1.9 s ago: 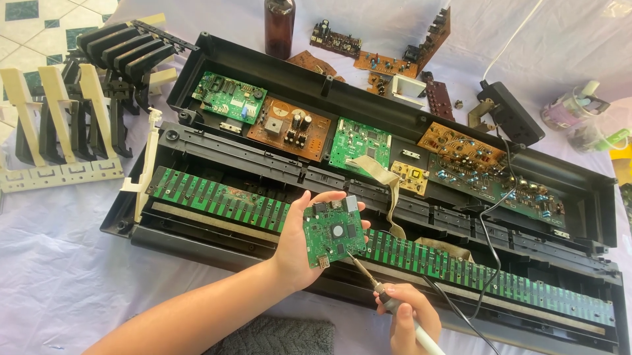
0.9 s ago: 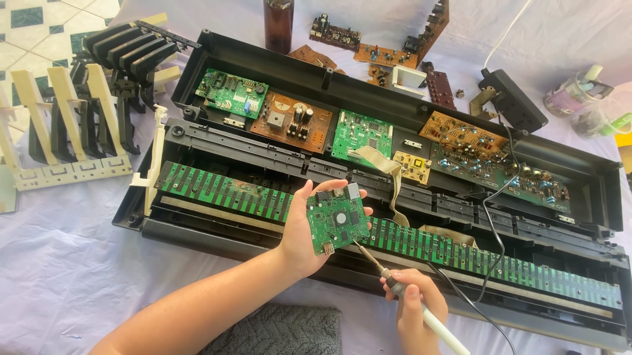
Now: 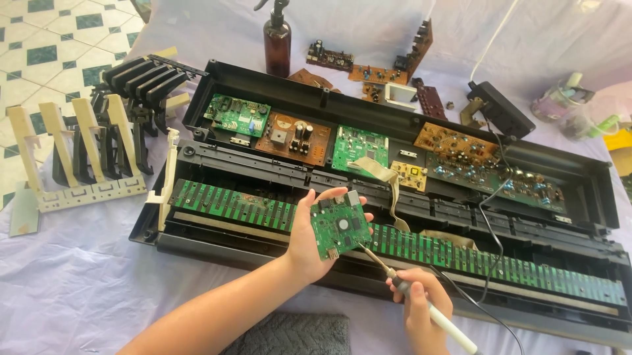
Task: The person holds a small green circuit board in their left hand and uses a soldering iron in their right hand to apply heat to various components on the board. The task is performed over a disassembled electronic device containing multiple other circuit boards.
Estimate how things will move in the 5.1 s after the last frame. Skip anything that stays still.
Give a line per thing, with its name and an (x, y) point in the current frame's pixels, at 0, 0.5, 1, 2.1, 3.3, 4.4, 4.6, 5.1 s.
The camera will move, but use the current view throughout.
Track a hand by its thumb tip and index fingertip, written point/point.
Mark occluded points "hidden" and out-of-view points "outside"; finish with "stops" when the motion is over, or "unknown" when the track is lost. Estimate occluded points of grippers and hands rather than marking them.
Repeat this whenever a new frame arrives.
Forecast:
small green circuit board with ports: (340, 225) (340, 225) (341, 226) (343, 223) (343, 225) (349, 228) stops
white and grey soldering iron: (416, 298) (423, 296) (423, 295) (417, 303) (417, 303) (451, 266) (455, 273) (442, 268)
left hand: (315, 191)/(346, 192) (315, 192)/(346, 192) (315, 192)/(346, 193) (317, 192)/(349, 187) (319, 193)/(351, 188) (322, 193)/(359, 190) (331, 194)/(366, 196) (339, 194)/(371, 200)
right hand: (416, 283)/(400, 279) (415, 284)/(407, 276) (412, 284)/(409, 277) (405, 285)/(401, 280) (407, 286)/(401, 281) (438, 251)/(414, 255) (445, 254)/(419, 262) (427, 254)/(408, 262)

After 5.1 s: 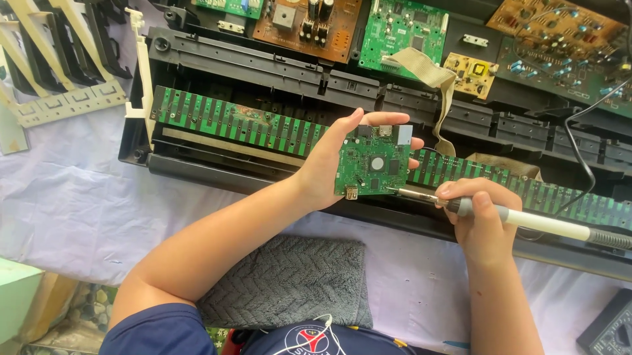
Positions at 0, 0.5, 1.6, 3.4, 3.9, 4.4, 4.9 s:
small green circuit board with ports: (374, 163) (375, 164) (379, 165) (404, 178) (395, 167) (398, 168) (403, 167)
white and grey soldering iron: (493, 212) (492, 209) (504, 211) (409, 173) (393, 167) (399, 168) (401, 164)
left hand: (363, 111)/(409, 119) (368, 118)/(411, 122) (377, 126)/(414, 123) (408, 150)/(408, 149) (392, 143)/(388, 147) (391, 142)/(391, 144) (396, 132)/(398, 138)
right hand: (477, 194)/(447, 198) (481, 190)/(447, 195) (499, 195)/(469, 193) unknown

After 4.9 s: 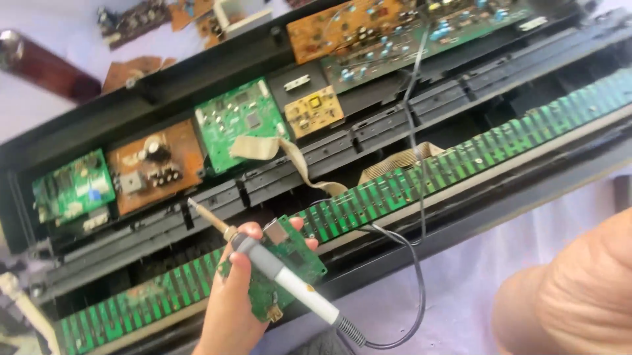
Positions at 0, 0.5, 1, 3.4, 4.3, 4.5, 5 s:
small green circuit board with ports: (278, 268) (277, 270) (280, 274) (265, 297) (241, 344) (233, 353) (253, 303)
white and grey soldering iron: (274, 268) (274, 267) (275, 274) (274, 289) (251, 342) (260, 331) (361, 266)
left hand: (237, 253)/(261, 241) (241, 254)/(264, 240) (239, 257)/(262, 241) (246, 275)/(265, 262) (204, 351)/(238, 304) outside/(230, 316) (201, 311)/(258, 222)
right hand: (320, 87)/(334, 55) (317, 117)/(327, 81) (351, 112)/(366, 66) (507, 233)/(462, 226) outside/(334, 286) outside/(305, 303) (369, 288)/(372, 270)

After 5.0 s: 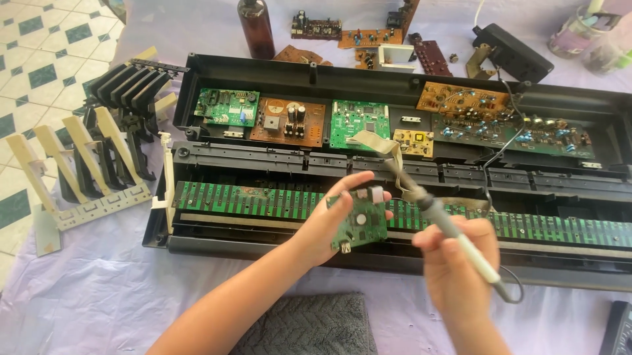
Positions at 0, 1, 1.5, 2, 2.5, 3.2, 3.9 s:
white and grey soldering iron: (446, 225) (460, 267) (458, 264) (459, 263) (457, 263) (460, 263) (463, 260)
left hand: (347, 198)/(373, 178) (347, 190)/(375, 195) (349, 189)/(376, 193) stops
right hand: (447, 240)/(453, 230) (456, 262)/(429, 254) (449, 254)/(430, 254) (451, 252)/(433, 252) (448, 252)/(429, 253) (452, 251)/(433, 254) (458, 248)/(437, 251)

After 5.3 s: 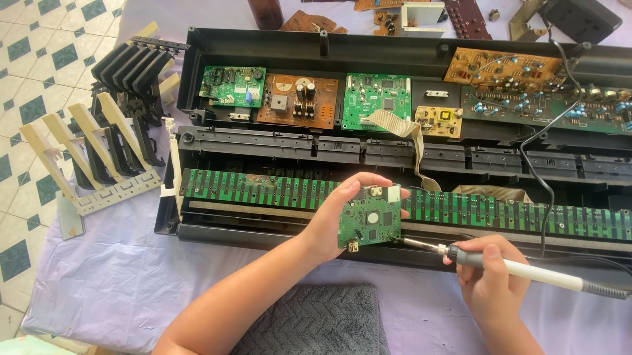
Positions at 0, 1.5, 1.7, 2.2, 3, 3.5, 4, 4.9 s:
small green circuit board with ports: (370, 218) (370, 216) (370, 216) (371, 216) (383, 215) (384, 216) (377, 217) (372, 216)
white and grey soldering iron: (494, 263) (492, 261) (492, 261) (496, 259) (480, 290) (457, 302) (486, 304) (494, 249)
right hand: (486, 247)/(463, 253) (485, 245)/(463, 249) (486, 244)/(461, 249) (493, 240)/(465, 246) (482, 282)/(459, 264) (457, 298)/(443, 280) (484, 297)/(467, 278) (485, 255)/(469, 229)

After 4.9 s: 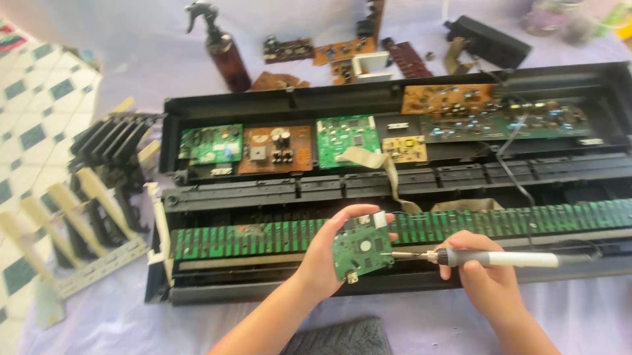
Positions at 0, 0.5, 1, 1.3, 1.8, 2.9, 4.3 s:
white and grey soldering iron: (478, 258) (467, 255) (459, 261) (458, 261) (449, 264) (461, 256) (431, 282)
left hand: (350, 214)/(376, 211) (341, 208)/(375, 207) (339, 207)/(373, 205) (337, 206)/(371, 204) (337, 204)/(371, 204) (343, 205)/(377, 202) (360, 234)/(370, 196)
right hand: (472, 265)/(453, 243) (453, 257)/(444, 242) (440, 261)/(434, 245) (445, 264)/(435, 248) (437, 267)/(425, 253) (451, 256)/(437, 237) (421, 284)/(415, 266)

